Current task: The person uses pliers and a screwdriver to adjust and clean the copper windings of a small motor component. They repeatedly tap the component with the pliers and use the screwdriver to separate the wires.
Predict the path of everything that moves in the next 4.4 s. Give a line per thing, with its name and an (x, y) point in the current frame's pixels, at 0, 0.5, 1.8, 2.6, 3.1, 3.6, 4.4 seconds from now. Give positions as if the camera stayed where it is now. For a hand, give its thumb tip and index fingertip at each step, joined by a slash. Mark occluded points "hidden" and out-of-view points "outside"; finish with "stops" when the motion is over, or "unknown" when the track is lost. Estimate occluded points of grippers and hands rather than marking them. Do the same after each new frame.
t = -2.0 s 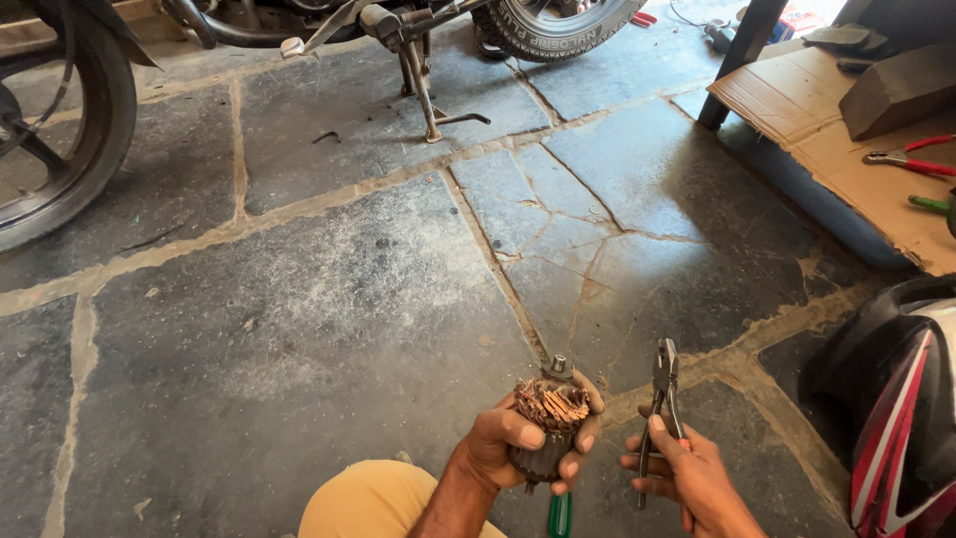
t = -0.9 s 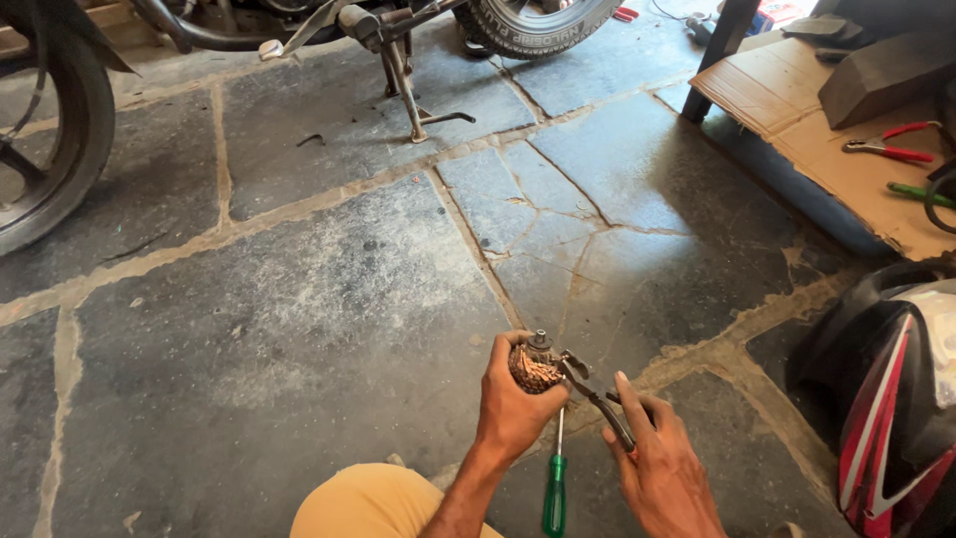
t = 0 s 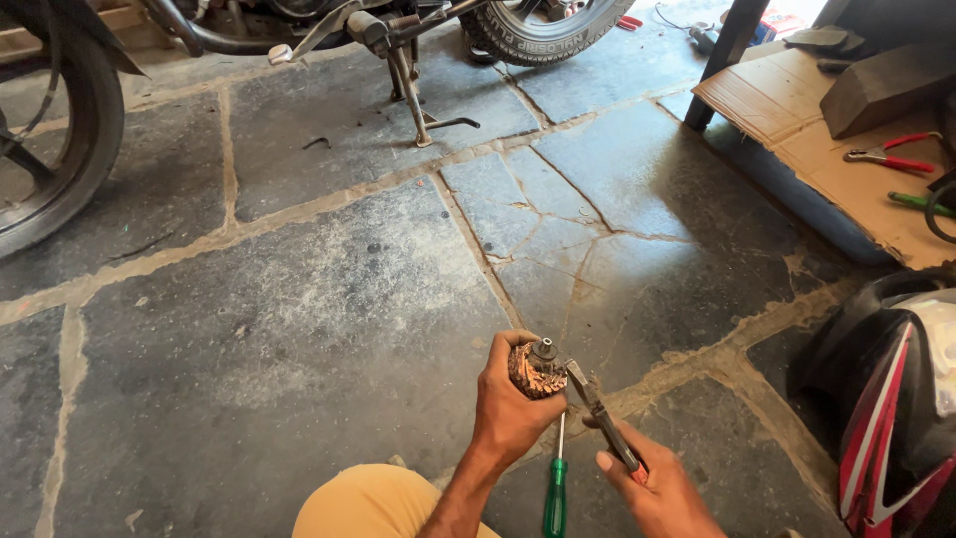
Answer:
motor armature with copper windings: (539, 371) (540, 373) (552, 396) (547, 387) (563, 405) (562, 402) (535, 369)
dark steel pliers with one red grip: (605, 421) (606, 433) (633, 441) (669, 389) (660, 417) (675, 409) (613, 417)
left hand: (562, 391)/(538, 345) (569, 396)/(546, 348) (573, 409)/(570, 377) (557, 406)/(571, 374) (568, 449)/(595, 369) (571, 445)/(591, 364) (570, 373)/(514, 345)
right hand: (597, 455)/(595, 417) (602, 473)/(582, 448) (687, 488)/(627, 465) (660, 421)/(638, 417) (641, 457)/(632, 423) (654, 441)/(648, 415) (621, 463)/(632, 420)

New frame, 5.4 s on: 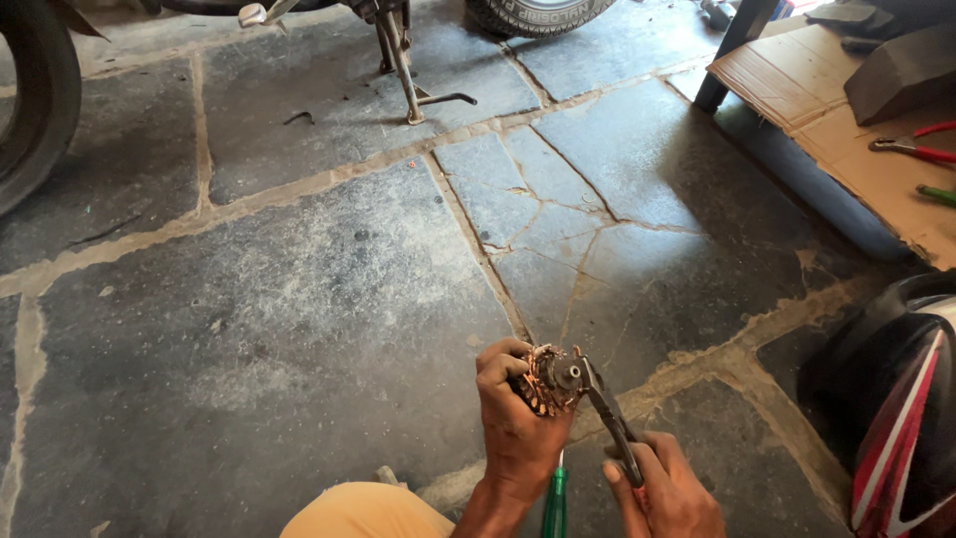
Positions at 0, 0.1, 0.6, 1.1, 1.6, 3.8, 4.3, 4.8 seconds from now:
motor armature with copper windings: (551, 380) (554, 380) (513, 353) (527, 370) (543, 385) hidden hidden (497, 354)
dark steel pliers with one red grip: (612, 420) (614, 421) (656, 409) (607, 418) (604, 421) hidden hidden (564, 384)
left hand: (577, 374)/(523, 362) (573, 377)/(527, 365) (547, 367)/(513, 331) (569, 374)/(505, 352) (575, 381)/(518, 367) unknown
right hand: (604, 459)/(617, 446) (608, 460)/(623, 454) (649, 447)/(635, 464) (599, 465)/(618, 426) (599, 467)/(616, 437) unknown

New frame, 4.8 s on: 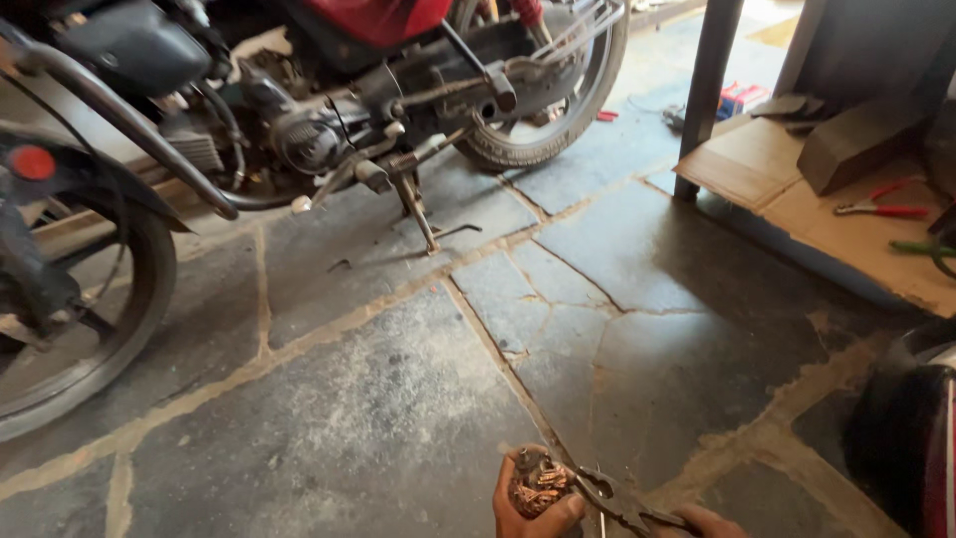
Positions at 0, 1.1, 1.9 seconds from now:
dark steel pliers with one red grip: (620, 505) (590, 479) (634, 492)
left hand: (571, 496)/(547, 457) (566, 471)/(535, 438) (564, 480)/(528, 443)
right hand: (655, 514)/(658, 509) (603, 461)/(597, 461) (577, 440)/(562, 429)

